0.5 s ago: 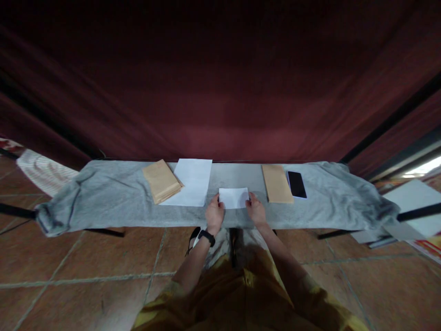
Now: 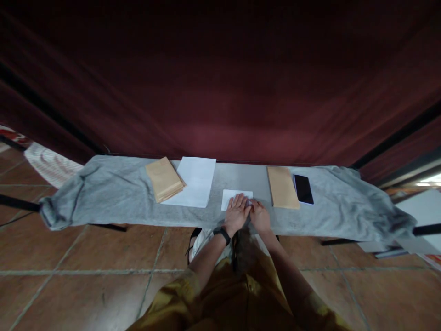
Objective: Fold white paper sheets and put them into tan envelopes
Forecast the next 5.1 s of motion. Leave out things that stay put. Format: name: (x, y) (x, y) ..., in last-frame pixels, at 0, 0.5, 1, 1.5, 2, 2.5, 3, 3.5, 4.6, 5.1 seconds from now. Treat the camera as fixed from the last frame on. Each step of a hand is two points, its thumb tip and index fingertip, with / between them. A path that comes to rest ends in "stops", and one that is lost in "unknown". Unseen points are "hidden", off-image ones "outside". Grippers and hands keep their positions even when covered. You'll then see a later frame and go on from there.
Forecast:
left hand: (248, 208)/(246, 199) (235, 204)/(232, 193) (237, 205)/(234, 193) (240, 206)/(241, 195) (239, 205)/(239, 194) (236, 204)/(236, 193) (248, 208)/(248, 198) (252, 203)/(253, 193) (241, 227)/(246, 213) (242, 228)/(245, 215)
right hand: (252, 207)/(249, 201) (245, 202)/(243, 197) (242, 205)/(243, 194) (246, 207)/(248, 194) (247, 206)/(247, 195) (241, 207)/(242, 196) (250, 210)/(250, 198) (249, 219)/(248, 208) (250, 217)/(246, 206) (242, 206)/(240, 196)

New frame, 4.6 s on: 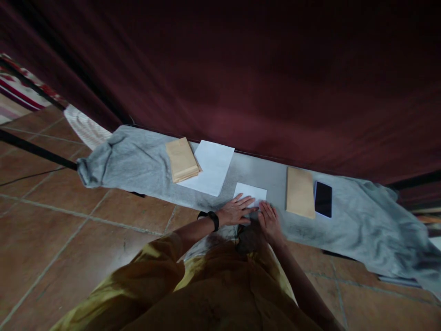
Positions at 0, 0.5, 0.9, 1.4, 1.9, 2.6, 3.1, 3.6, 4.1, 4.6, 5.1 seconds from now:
left hand: (249, 223)/(257, 211) (249, 224)/(255, 212) (250, 218)/(255, 207) (246, 203)/(246, 189) (272, 211)/(273, 199) (256, 200)/(255, 186) (247, 198)/(244, 185) (246, 198)/(245, 184) (227, 189)/(223, 177) (256, 209)/(261, 198) (259, 206)/(264, 195)
right hand: (259, 216)/(257, 204) (254, 202)/(253, 192) (255, 205)/(257, 193) (258, 218)/(259, 205) (259, 220)/(259, 208) (258, 218)/(260, 204) (260, 201)/(259, 191) (261, 193)/(259, 187) (267, 199)/(260, 195) (271, 214)/(261, 206) (258, 204)/(258, 194)

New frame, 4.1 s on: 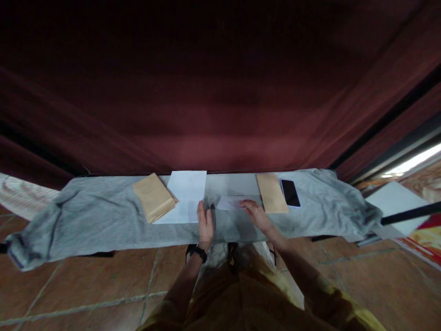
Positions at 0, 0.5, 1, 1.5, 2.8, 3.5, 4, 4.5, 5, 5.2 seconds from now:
small folded white paper: (233, 203) (236, 211) (236, 211) (235, 211) (233, 208) (236, 213) stops
left hand: (207, 212)/(201, 202) (240, 222)/(241, 210) (242, 218)/(244, 206) (230, 216)/(227, 204) (227, 205)/(230, 207) (223, 215)/(222, 201) (234, 219)/(234, 209) (233, 223)/(230, 209) (244, 218)/(240, 207) (238, 218)/(232, 206)
right hand: (247, 209)/(239, 207) (254, 222)/(243, 218) (241, 217)/(238, 207) (239, 217)/(245, 205) (238, 217)/(236, 206) (250, 216)/(252, 206) (251, 217)/(249, 210) (240, 218)/(240, 207) (245, 220)/(243, 207) (244, 219)/(244, 207)

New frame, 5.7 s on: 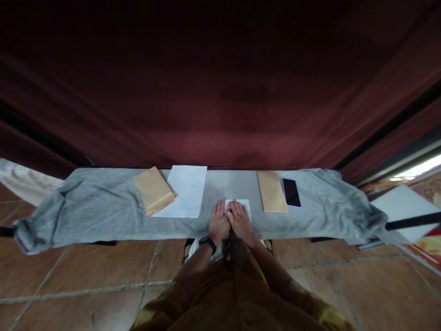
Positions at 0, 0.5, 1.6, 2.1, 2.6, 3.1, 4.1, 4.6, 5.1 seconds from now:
left hand: (228, 217)/(230, 204) (232, 219)/(228, 205) (232, 244)/(237, 226) (225, 246)/(233, 229) (240, 224)/(238, 209) (231, 214)/(228, 202) (242, 227)/(242, 213) (238, 230)/(234, 214) (242, 222)/(239, 211)
right hand: (231, 214)/(229, 204) (241, 217)/(245, 204) (239, 228)/(238, 215) (239, 229)/(237, 216) (239, 228)/(237, 216) (238, 216)/(238, 206) (244, 215)/(246, 204) (243, 218)/(244, 205) (246, 220)/(246, 207)

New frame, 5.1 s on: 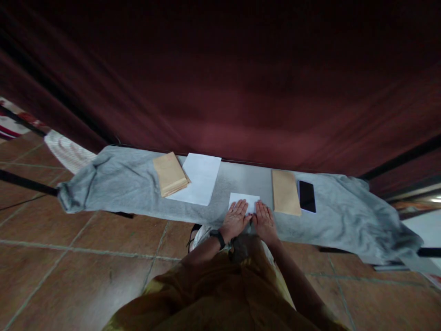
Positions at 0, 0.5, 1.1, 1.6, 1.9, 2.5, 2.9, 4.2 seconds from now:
left hand: (250, 217)/(248, 205) (240, 196)/(243, 196) (239, 217)/(246, 212) (235, 216)/(244, 209) (242, 213)/(245, 203) (240, 207)/(235, 195) (253, 209)/(250, 198) (238, 216)/(236, 203)
right hand: (254, 216)/(256, 203) (259, 215)/(259, 204) (268, 213)/(267, 203) (247, 210)/(244, 201) (246, 211)/(245, 200) (252, 208)/(256, 198) (255, 210)/(256, 199) (250, 209)/(253, 198)

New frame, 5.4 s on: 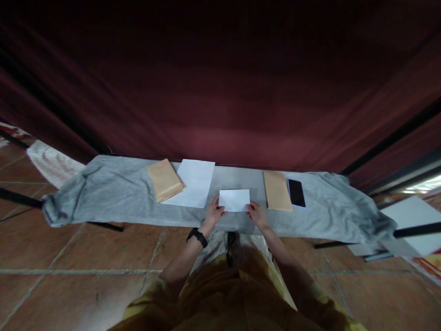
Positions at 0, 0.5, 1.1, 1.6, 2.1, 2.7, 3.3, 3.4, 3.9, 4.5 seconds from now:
left hand: (225, 205)/(220, 196) (221, 207)/(221, 196) (237, 210)/(237, 200) (235, 205)/(232, 196) (233, 203)/(229, 193) (231, 203)/(231, 193) (229, 207)/(228, 197) (233, 211)/(234, 201) (231, 212)/(235, 201) (235, 202)/(234, 192)
right hand: (247, 205)/(244, 208) (246, 205)/(247, 203) (245, 205)/(244, 201) (239, 209)/(240, 199) (238, 207)/(240, 198) (237, 203)/(239, 194) (238, 202)/(242, 193) (238, 203)/(242, 193) (237, 213)/(237, 203) (238, 213)/(241, 203)

